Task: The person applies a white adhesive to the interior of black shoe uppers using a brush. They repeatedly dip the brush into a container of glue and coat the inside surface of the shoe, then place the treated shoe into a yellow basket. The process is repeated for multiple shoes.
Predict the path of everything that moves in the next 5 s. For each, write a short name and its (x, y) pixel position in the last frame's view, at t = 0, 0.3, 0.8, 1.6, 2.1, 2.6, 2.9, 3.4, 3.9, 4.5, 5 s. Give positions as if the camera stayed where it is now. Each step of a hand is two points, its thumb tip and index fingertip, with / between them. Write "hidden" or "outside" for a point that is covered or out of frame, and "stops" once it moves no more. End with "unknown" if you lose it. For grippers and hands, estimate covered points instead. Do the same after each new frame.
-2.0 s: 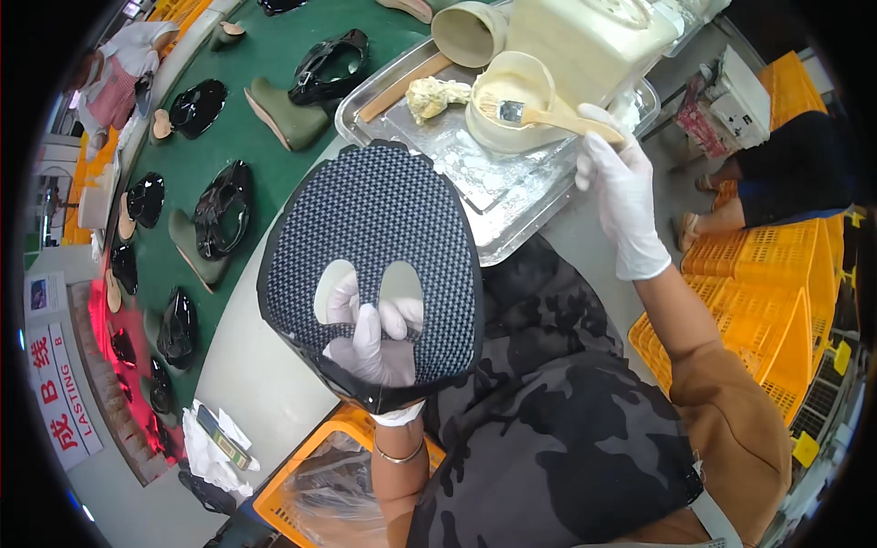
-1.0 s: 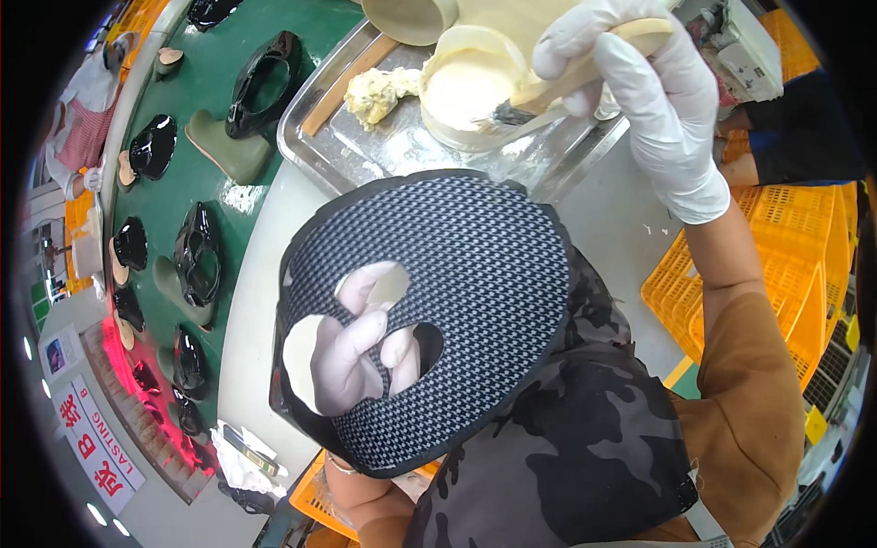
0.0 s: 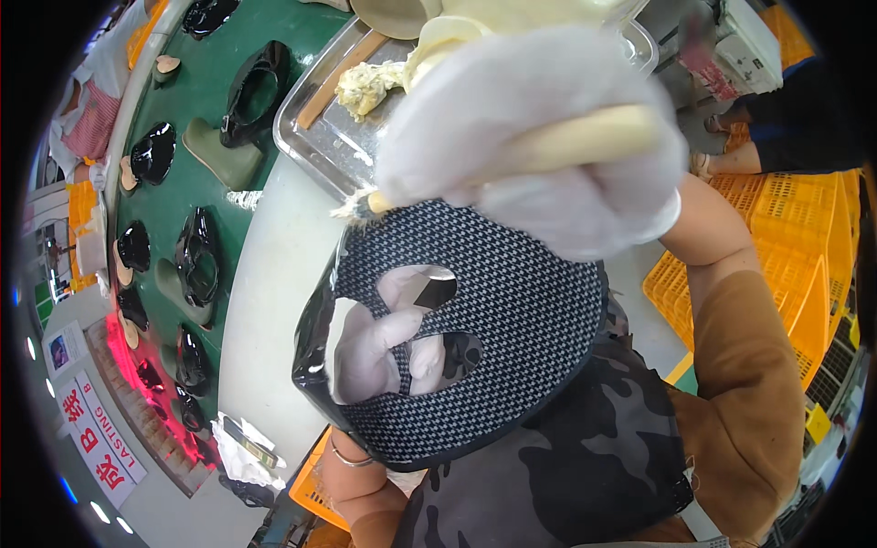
black shoe upper with mesh lining: (452, 336) (436, 318) (413, 299) (393, 269) (377, 253) (343, 266) (367, 266) (391, 229) (393, 223) (379, 234) (370, 230)
wooden-handled glue brush: (500, 162) (520, 119) (517, 91) (551, 76) (567, 83) (564, 110) (578, 85) (544, 86) (566, 125) (646, 131) (641, 101)
left hand: (400, 312)/(422, 268) (393, 312)/(409, 275) (374, 323)/(383, 279) (386, 336)/(351, 278) (401, 327)/(327, 280) (388, 311)/(368, 259) (399, 283)/(380, 237) (429, 232)/(390, 187) (398, 238)/(389, 193) (400, 236)/(396, 197) (391, 235)/(389, 195)
right hand: (478, 191)/(426, 167) (465, 136)/(441, 116) (507, 52)/(491, 41) (608, 19)/(570, 14) (629, 18)/(597, 5) (601, 38)/(579, 25) (613, 24)/(597, 8) (532, 77)/(526, 27) (551, 140)/(556, 107) (680, 117)/(625, 64) (670, 118)/(640, 64)

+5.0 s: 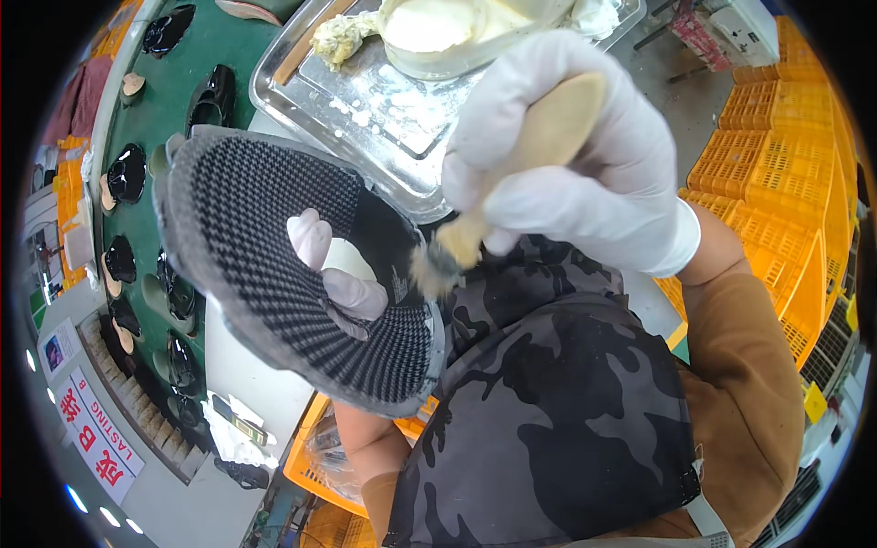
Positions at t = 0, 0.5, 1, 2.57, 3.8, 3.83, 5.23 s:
black shoe upper with mesh lining: (304, 267) (331, 253) (302, 259) (263, 231) (300, 284) (301, 284) (224, 192)
wooden-handled glue brush: (500, 185) (481, 130) (497, 137) (528, 43) stops
left hand: (320, 272)/(321, 233) (353, 261)/(343, 219) (331, 278)/(317, 231) (317, 270)/(250, 261) (376, 291)/(284, 290) (360, 292)/(293, 279) (281, 254)/(254, 235)
right hand: (498, 232)/(493, 151) (454, 124)/(456, 88) (488, 153)/(474, 98) (505, 221)/(474, 129) (381, 316)/(355, 205) (384, 317)/(354, 215) (257, 226)/(249, 69)

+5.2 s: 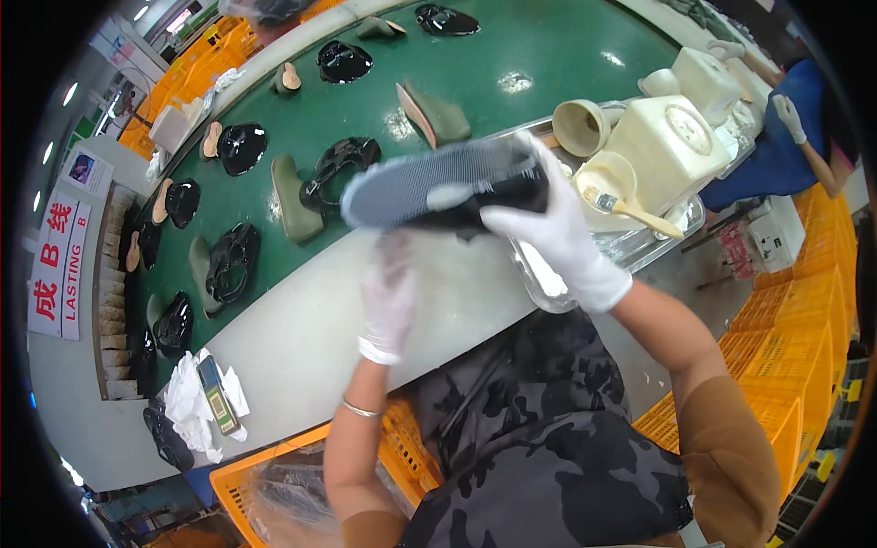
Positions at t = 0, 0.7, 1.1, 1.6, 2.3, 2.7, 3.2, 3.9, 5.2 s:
black shoe upper with mesh lining: (445, 189) (445, 70) (443, 92) (462, 99) (462, 99) (462, 99) (465, 106) (486, 310) (551, 349)
crumpled white cloth: (676, 216) (676, 216) (676, 216) (676, 216) (676, 216) (681, 224) (686, 232) (714, 246) (583, 288)
left hand: (409, 274)/(398, 245) (332, 254)/(322, 245) (334, 252)/(323, 244) (331, 247)/(320, 239) (333, 247)/(324, 238) (350, 219)/(334, 193) (448, 92)/(445, 83) (445, 351)/(486, 323) (529, 373)/(556, 351)
right hand: (487, 218)/(519, 138) (469, 88)/(437, 84) (468, 113)/(441, 112) (424, 313)/(420, 305) (607, 326)/(602, 314) (679, 233)/(698, 213) (682, 226)/(693, 215) (718, 260)/(726, 235) (600, 311)/(588, 294)

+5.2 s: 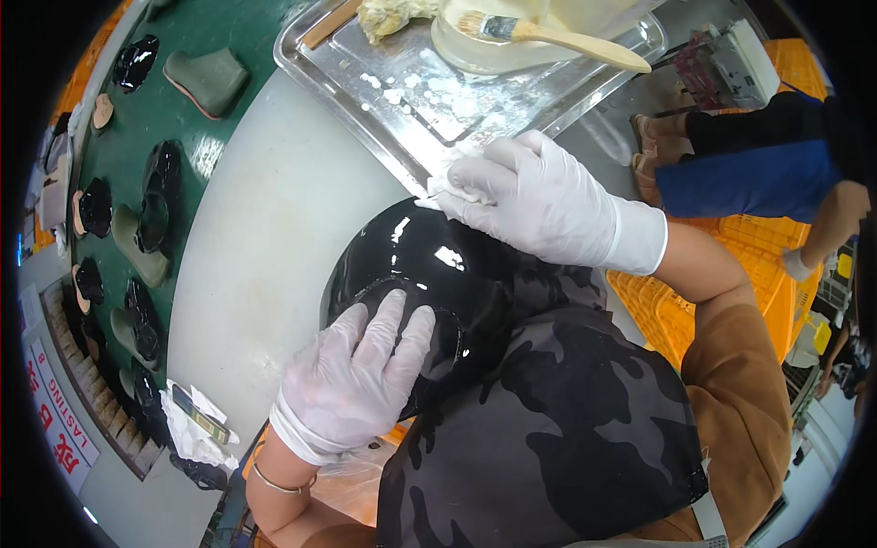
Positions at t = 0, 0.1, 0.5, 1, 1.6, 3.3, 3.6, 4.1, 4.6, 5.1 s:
black shoe upper with mesh lining: (418, 299) (422, 297) (425, 291) (309, 231) (216, 165) (197, 73) stops
crumpled white cloth: (455, 185) (465, 182) (568, 143) (612, 33) (607, 38) (607, 38) (607, 38) (607, 38) (607, 38) (606, 30)
left hand: (391, 346)/(417, 311) (394, 344)/(419, 309) (396, 352)/(423, 315) (254, 280)/(244, 238) (196, 216)/(203, 195) (226, 94)/(230, 87) (240, 125)/(236, 117) (255, 105)/(254, 115) stops
right hand: (486, 216)/(460, 197) (498, 213)/(472, 195) (578, 193)/(564, 178) (621, 45)/(627, 24) (648, 96)/(667, 72) (471, 205)/(479, 202) (471, 205)/(473, 198) (467, 195)/(462, 191) (530, 157)/(526, 143) (600, 35)/(614, 27)

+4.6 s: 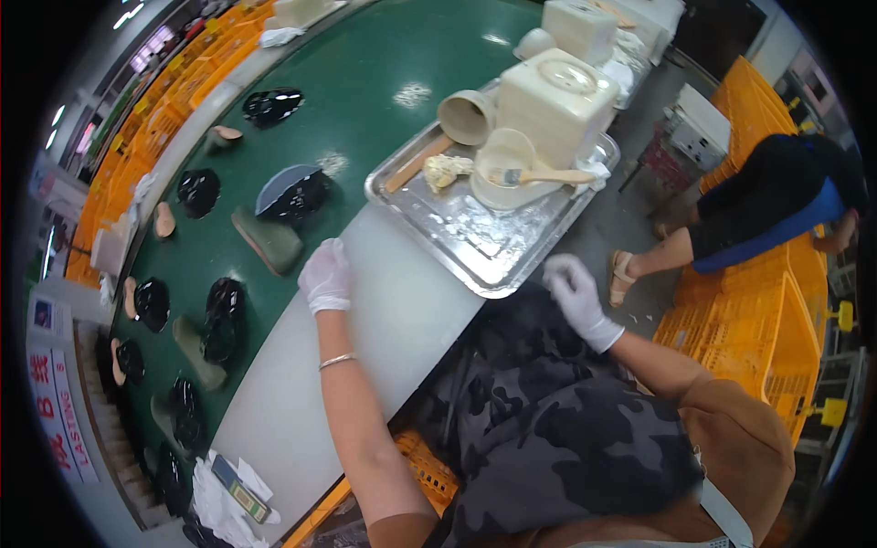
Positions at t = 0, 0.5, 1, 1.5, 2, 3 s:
crumpled white cloth: (593, 171) (591, 165) (452, 241) (360, 222) (399, 278) (589, 169)
left hand: (337, 241)/(333, 245) (337, 240)/(332, 243) (335, 241)/(333, 244) (336, 240)/(334, 240) (338, 237)/(337, 239) (379, 305)/(344, 288)
right hand: (554, 279)/(549, 269) (588, 171)/(597, 160) (468, 241)/(446, 216) (376, 219)/(371, 208) (412, 278)/(416, 272) (595, 184)/(591, 173)

